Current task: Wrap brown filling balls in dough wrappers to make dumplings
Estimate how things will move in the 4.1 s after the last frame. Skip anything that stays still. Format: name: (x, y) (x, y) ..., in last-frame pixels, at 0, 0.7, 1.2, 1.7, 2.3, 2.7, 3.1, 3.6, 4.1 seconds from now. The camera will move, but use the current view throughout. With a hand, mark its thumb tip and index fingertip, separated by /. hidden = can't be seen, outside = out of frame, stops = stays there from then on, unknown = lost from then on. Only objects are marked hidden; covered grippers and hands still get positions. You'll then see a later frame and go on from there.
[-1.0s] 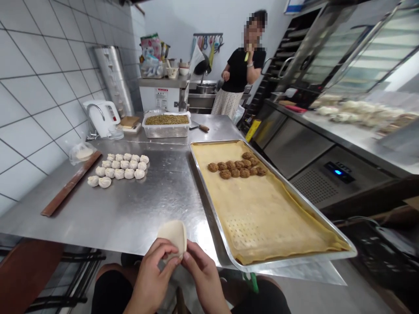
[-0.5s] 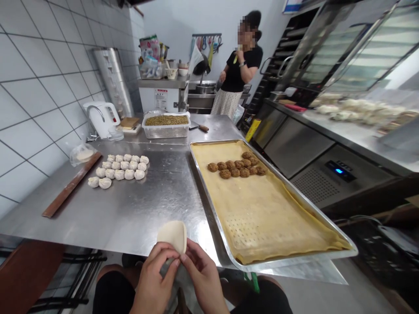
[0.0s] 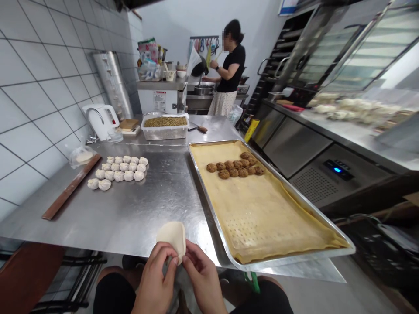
stack of round dough wrappers: (172, 239) (175, 247) (183, 209) (186, 195) stops
white dough wrapper: hidden (171, 236) (135, 225) (180, 251) (181, 238) (187, 239) (186, 237) (183, 230) hidden
brown filling ball: (211, 167) (211, 167) (211, 167) (211, 167) (211, 167) (211, 167) (211, 167) (211, 167) (214, 177)
left hand: (176, 256)/(178, 261) (169, 234)/(171, 228) (128, 218)/(121, 213) unknown
right hand: (182, 254)/(181, 238) (181, 247)/(182, 242) (196, 208)/(195, 203) (183, 236)/(181, 244) (192, 222)/(186, 217) (194, 227)/(194, 209) (198, 227)/(194, 214) (192, 234)/(189, 220) unknown

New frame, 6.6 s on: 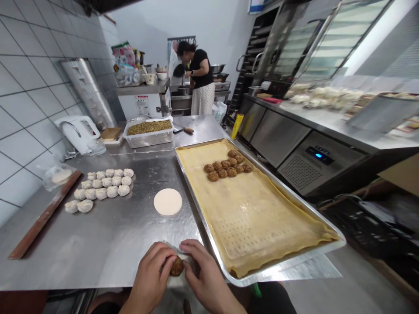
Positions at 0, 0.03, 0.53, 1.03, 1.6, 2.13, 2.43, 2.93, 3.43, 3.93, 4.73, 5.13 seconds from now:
white dough wrapper: (175, 276) (176, 276) (177, 278) (177, 279) (176, 279) (177, 280) (178, 278) (180, 281) (181, 281) (182, 282) (184, 280) (183, 276)
left hand: (172, 257)/(177, 257) (173, 257)/(177, 257) (174, 257)/(178, 258) (173, 257)/(179, 254) (171, 260)/(180, 254) (171, 262)/(178, 258) (171, 262)/(179, 260) (174, 265)/(182, 255) (176, 266)/(184, 259) (177, 268)/(186, 257) (179, 270)/(187, 262) (180, 270)/(188, 263)
right hand: (186, 261)/(178, 246) (187, 261)/(177, 248) (183, 247)/(180, 256) (184, 251)/(180, 259) (181, 259)/(174, 255) (183, 256)/(179, 262) (183, 258)/(177, 260) (185, 259)/(180, 265) (185, 265)/(178, 262) (189, 265)/(182, 267) (190, 267)/(183, 265) (191, 269)/(183, 266)

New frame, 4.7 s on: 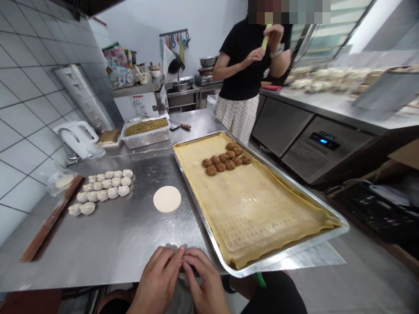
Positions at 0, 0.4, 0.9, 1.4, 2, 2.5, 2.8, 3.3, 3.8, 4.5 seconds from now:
white dough wrapper: (181, 273) (181, 270) (185, 272) (187, 271) (185, 273) (183, 276) (184, 274) (182, 270) (184, 267) (188, 292)
left hand: (177, 264)/(185, 256) (178, 264)/(186, 257) (177, 264)/(185, 257) (178, 263)/(184, 262) (177, 264)/(183, 266) (177, 266)/(185, 257) (177, 266)/(185, 257) (178, 268)/(186, 261) (177, 267)/(184, 265) (176, 286)/(187, 277)
right hand: (187, 261)/(180, 259) (188, 262)/(180, 260) (190, 260)/(186, 261) (192, 281)/(185, 257) (189, 280)/(181, 255) (187, 266)/(179, 260) (189, 263)/(182, 263) (188, 267)/(180, 260) (188, 260)/(184, 265) (190, 260)/(177, 272)

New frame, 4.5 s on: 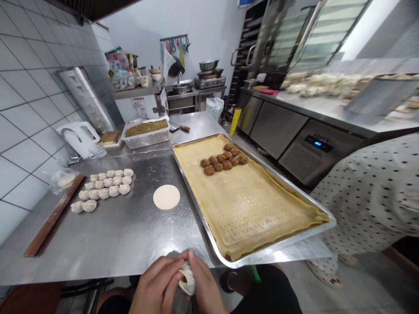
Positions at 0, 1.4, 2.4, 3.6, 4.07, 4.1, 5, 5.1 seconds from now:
stack of round dough wrappers: (166, 197) (166, 197) (166, 197) (166, 197) (160, 208) (160, 211) (168, 245) (168, 245)
white dough wrapper: (187, 278) outside outside (93, 210) (88, 207) (88, 206) (92, 210) (92, 210)
left hand: (176, 274)/(187, 265) outside outside (102, 210)/(97, 205) (96, 213)/(103, 205) (97, 213)/(103, 205) (170, 267)/(170, 252) (177, 268)/(173, 257)
right hand: (189, 250)/(177, 262) (191, 278)/(176, 291) (188, 291)/(177, 301) (167, 213)/(174, 202) (159, 206)/(164, 196) (159, 210)/(164, 200) (181, 251)/(175, 241) (182, 254)/(175, 241)

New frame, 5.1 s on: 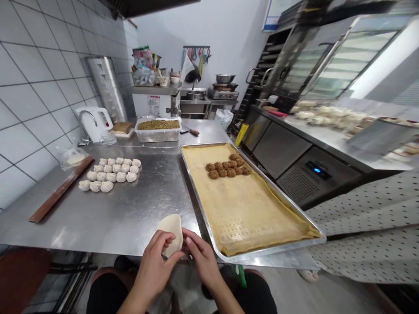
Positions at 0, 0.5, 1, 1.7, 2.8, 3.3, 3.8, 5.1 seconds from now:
stack of round dough wrappers: (170, 232) (169, 230) (169, 229) (169, 230) (174, 245) (174, 243) (173, 199) (173, 196)
white dough wrapper: hidden hidden hidden hidden (170, 234) (170, 235) (132, 226) (180, 230)
left hand: (180, 251)/(176, 241) (176, 246)/(176, 250) (175, 243)/(175, 251) (175, 245)/(177, 249) (166, 228)/(170, 230) (166, 228)/(165, 228) (131, 216)/(131, 216) (179, 243)/(186, 233)
right hand: (187, 238)/(180, 228) (181, 244)/(179, 228) (180, 244)/(179, 228) (178, 245)/(178, 228) (186, 241)/(181, 227) (183, 236)/(183, 234) (178, 203)/(184, 194) (189, 222)/(183, 213)

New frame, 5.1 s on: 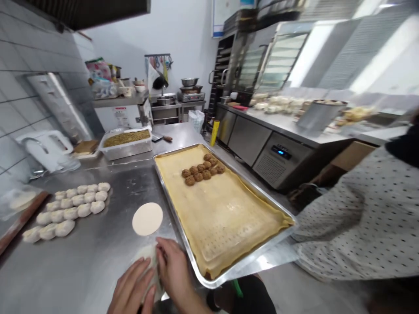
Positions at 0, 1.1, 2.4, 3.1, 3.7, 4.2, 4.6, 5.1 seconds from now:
white dough wrapper: (151, 264) (153, 279) (137, 290) (139, 292) (143, 291) (144, 294) (144, 295) (146, 292)
brown filling ball: (190, 181) (143, 247) (143, 278) (144, 279) (147, 277) (147, 281) stops
left hand: (150, 283)/(156, 268) (151, 250)/(146, 233) (135, 263)/(140, 264) (138, 269)/(146, 261) (141, 268)/(147, 264) (142, 272)/(149, 262) (142, 275)/(149, 263) (142, 275)/(149, 265)
right hand: (162, 250)/(154, 240) (161, 252)/(152, 245) (147, 261)/(143, 251) (147, 263)/(140, 267) (150, 260)/(146, 269) (150, 267)/(144, 269) (149, 271)/(144, 271) (152, 266)/(147, 275)

